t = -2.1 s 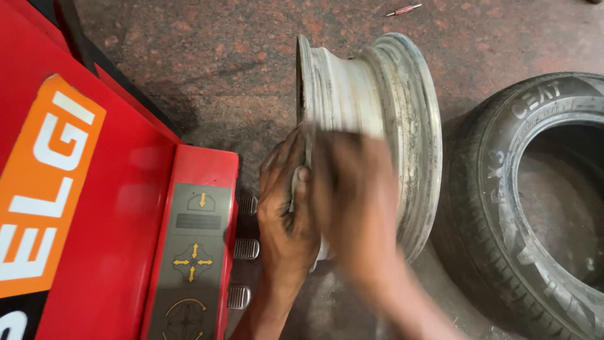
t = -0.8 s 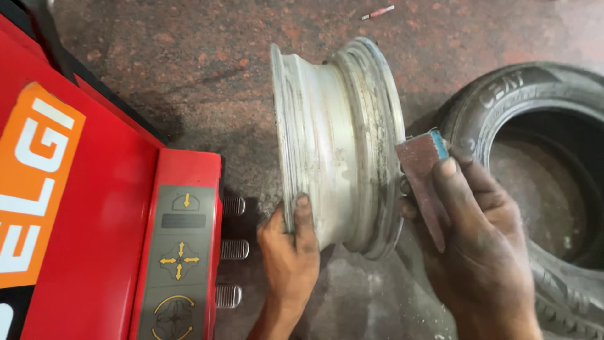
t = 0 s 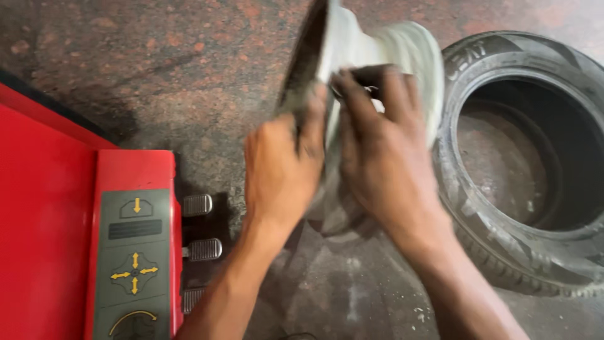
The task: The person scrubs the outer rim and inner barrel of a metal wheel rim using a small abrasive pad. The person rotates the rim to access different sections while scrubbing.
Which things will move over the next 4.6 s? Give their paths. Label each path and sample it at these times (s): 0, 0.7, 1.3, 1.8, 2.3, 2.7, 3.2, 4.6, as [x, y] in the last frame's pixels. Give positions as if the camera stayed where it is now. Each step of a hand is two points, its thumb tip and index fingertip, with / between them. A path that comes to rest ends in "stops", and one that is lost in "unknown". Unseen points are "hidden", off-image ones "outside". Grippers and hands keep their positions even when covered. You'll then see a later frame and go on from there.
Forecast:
silver metal wheel rim: [359, 109] [323, 136] [322, 124] [327, 128] [325, 130] [325, 131] [323, 129] [324, 123]
small abrasive pad: [361, 81] [306, 113] [312, 132] [312, 130] [298, 58] [308, 92] [301, 99] [317, 118]
left hand: [318, 96]/[315, 142] [265, 141]/[288, 181] [274, 140]/[301, 159] [271, 55]/[268, 19] [264, 59]/[256, 13] [268, 66]/[261, 22] stops
right hand: [352, 127]/[350, 82] [297, 146]/[289, 110] [305, 161]/[295, 127] [306, 161]/[288, 126] [318, 100]/[285, 69] [322, 121]/[291, 90] [325, 139]/[292, 101] [303, 102]/[318, 113]

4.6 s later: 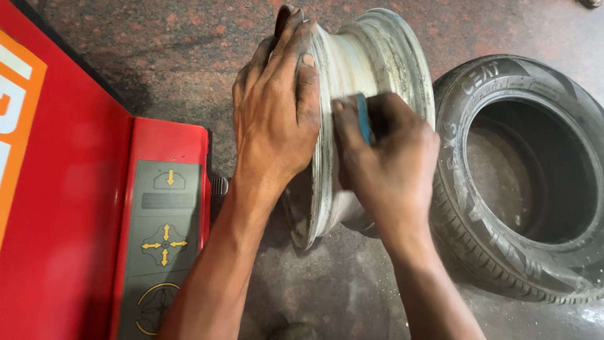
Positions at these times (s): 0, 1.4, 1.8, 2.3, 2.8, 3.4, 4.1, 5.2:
silver metal wheel rim: [357, 125] [358, 116] [359, 117] [358, 123] [360, 112] [355, 108] [356, 103] [354, 99]
small abrasive pad: [353, 119] [349, 75] [348, 49] [355, 51] [351, 97] [343, 130] [346, 124] [346, 109]
left hand: [307, 65]/[306, 19] [308, 69]/[309, 25] [308, 66]/[306, 19] [307, 58]/[304, 13] [303, 49]/[303, 6] [296, 48]/[298, 8] [301, 43]/[298, 4] [292, 42]/[293, 10]
right hand: [344, 102]/[353, 114] [333, 66]/[344, 72] [337, 52]/[343, 53] [353, 11]/[368, 17] [335, 116]/[336, 85] [339, 141]/[335, 114] [341, 137]/[338, 114] [338, 119]/[338, 110]

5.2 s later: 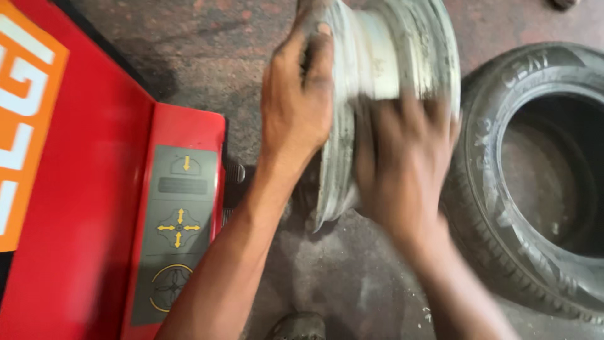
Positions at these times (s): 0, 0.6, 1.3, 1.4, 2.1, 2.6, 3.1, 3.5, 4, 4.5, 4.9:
silver metal wheel rim: [379, 99] [379, 108] [377, 112] [379, 111] [380, 105] [376, 102] [373, 102] [372, 97] [378, 94] [374, 99] [377, 102]
small abrasive pad: [370, 109] [364, 119] [366, 140] [365, 128] [362, 153] [375, 84] [367, 144] [369, 147] [362, 84] [356, 176] [368, 160]
left hand: [320, 40]/[323, 8] [323, 38]/[321, 40] [320, 39]/[323, 9] [322, 38]/[325, 8] [330, 22]/[332, 28] [326, 15]/[321, 25] [324, 4]/[319, 20] [318, 9]/[322, 9] [322, 7]/[319, 12] [320, 7]/[319, 23] [322, 8]/[322, 20]
right hand: [361, 118]/[362, 109] [359, 127]/[357, 111] [355, 148]/[352, 127] [354, 143]/[356, 111] [348, 156]/[352, 124] [365, 110]/[365, 82] [349, 148]/[348, 123] [358, 152]/[357, 124] [367, 112]/[368, 90] [359, 186]/[357, 163] [357, 156]/[358, 145]

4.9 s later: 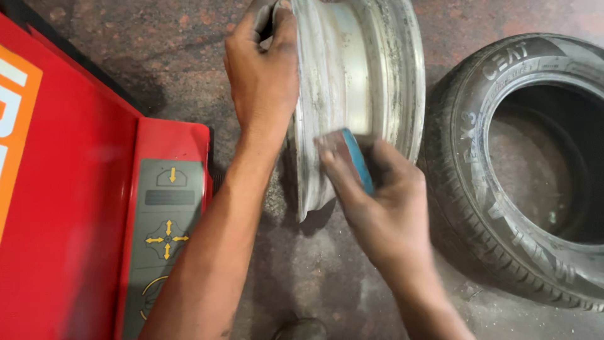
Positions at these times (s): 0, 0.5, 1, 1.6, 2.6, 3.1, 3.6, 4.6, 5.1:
silver metal wheel rim: [351, 99] [354, 100] [356, 99] [357, 107] [359, 95] [354, 99] [337, 84] [354, 129] [351, 124]
small abrasive pad: [344, 159] [338, 111] [339, 148] [335, 44] [339, 128] [335, 44] [331, 47] [320, 54] [317, 50]
left hand: [284, 7]/[287, 19] [292, 16]/[285, 10] [288, 8]/[280, 13] [298, 13]/[283, 8] [291, 1]/[286, 13] [293, 4]/[282, 7] [307, 152]/[298, 145] [288, 33]/[282, 0] [287, 34]/outside
right hand: [332, 156]/[334, 145] [319, 89]/[332, 95] [325, 126]/[337, 129] [323, 57]/[343, 57] [326, 97]/[339, 88] [332, 74]/[339, 59] unknown

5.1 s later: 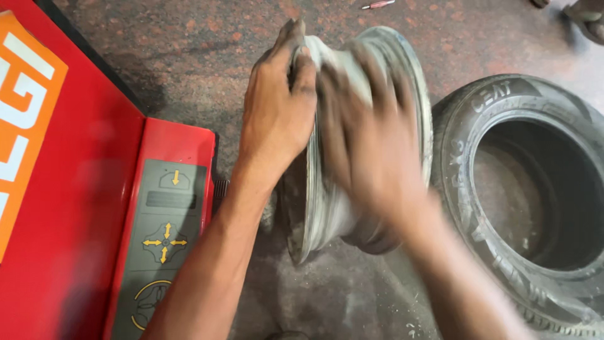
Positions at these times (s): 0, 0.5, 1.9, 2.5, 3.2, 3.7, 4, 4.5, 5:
silver metal wheel rim: [355, 142] [354, 144] [347, 148] [350, 141] [359, 149] [359, 143] [359, 138] [364, 134] [363, 142]
small abrasive pad: [332, 74] [328, 69] [331, 174] [333, 180] [340, 62] [332, 45] [347, 83] [349, 98] [352, 73]
left hand: [303, 55]/[297, 22] [308, 69]/[301, 34] [298, 58]/[285, 38] [297, 49]/[289, 31] [313, 62]/[304, 33] [317, 75]/[313, 41] [320, 83]/[311, 47] [320, 63]/[314, 37] [320, 55]/[312, 38]
right hand: [326, 122]/[325, 82] [325, 97]/[324, 64] [316, 190]/[333, 161] [325, 182]/[354, 163] [335, 64]/[347, 60] [328, 33]/[338, 41] [337, 77]/[347, 74] [335, 96]/[347, 97] [341, 81]/[352, 79]

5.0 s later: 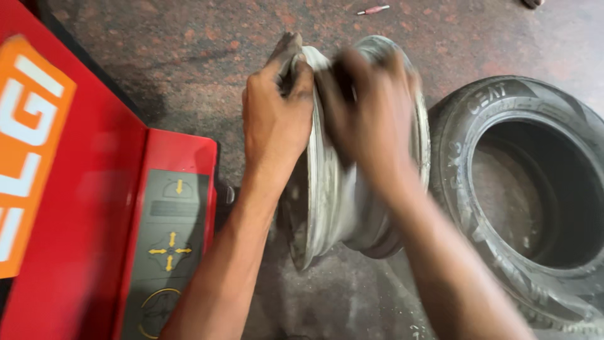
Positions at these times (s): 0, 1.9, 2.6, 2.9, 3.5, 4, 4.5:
small abrasive pad: [338, 83] [332, 40] [337, 165] [344, 105] [345, 157] [338, 62] [342, 82]
left hand: [305, 66]/[297, 48] [322, 185]/[303, 151] [308, 103]/[299, 59] [309, 92]/[301, 48] [302, 79]/[295, 41] [308, 85]/[298, 47] [310, 78]/[302, 43]
right hand: [326, 92]/[338, 89] [330, 43]/[336, 28] [336, 156]/[341, 151] [333, 111]/[339, 108] [331, 138]/[337, 136] [321, 68]/[331, 61] [330, 89]/[341, 87]

